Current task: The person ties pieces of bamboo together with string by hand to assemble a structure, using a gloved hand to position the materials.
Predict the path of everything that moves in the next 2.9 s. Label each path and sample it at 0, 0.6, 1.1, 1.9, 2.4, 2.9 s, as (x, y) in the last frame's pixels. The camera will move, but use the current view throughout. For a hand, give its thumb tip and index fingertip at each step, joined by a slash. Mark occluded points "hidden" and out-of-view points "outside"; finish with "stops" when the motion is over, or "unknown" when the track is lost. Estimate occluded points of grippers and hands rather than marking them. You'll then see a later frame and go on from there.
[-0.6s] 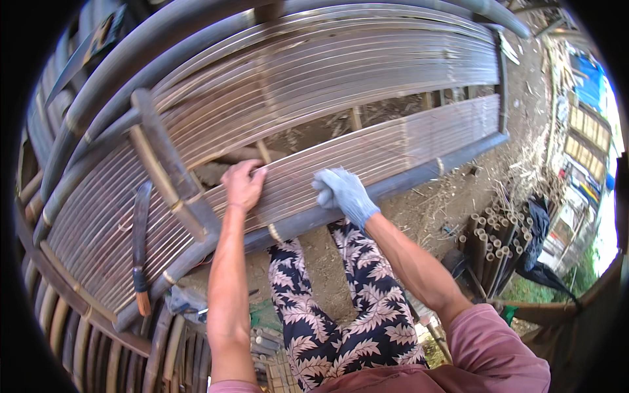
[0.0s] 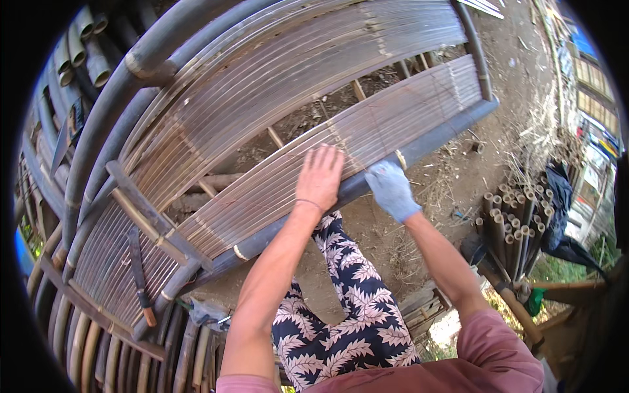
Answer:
thin reddish string: hidden (284, 156) (287, 149) (287, 148) (354, 172) (305, 161)
left hand: (337, 174)/(345, 150) (272, 144)/(272, 136) (283, 151)/(283, 151) (274, 147)/(283, 151) (274, 143)/(274, 143) (280, 158)/(279, 165)
right hand: (376, 180)/(383, 174) (312, 121)/(315, 125) (294, 149)/(292, 142) (296, 147)/(293, 142) (479, 217)/(479, 223) (504, 245)/(506, 243)

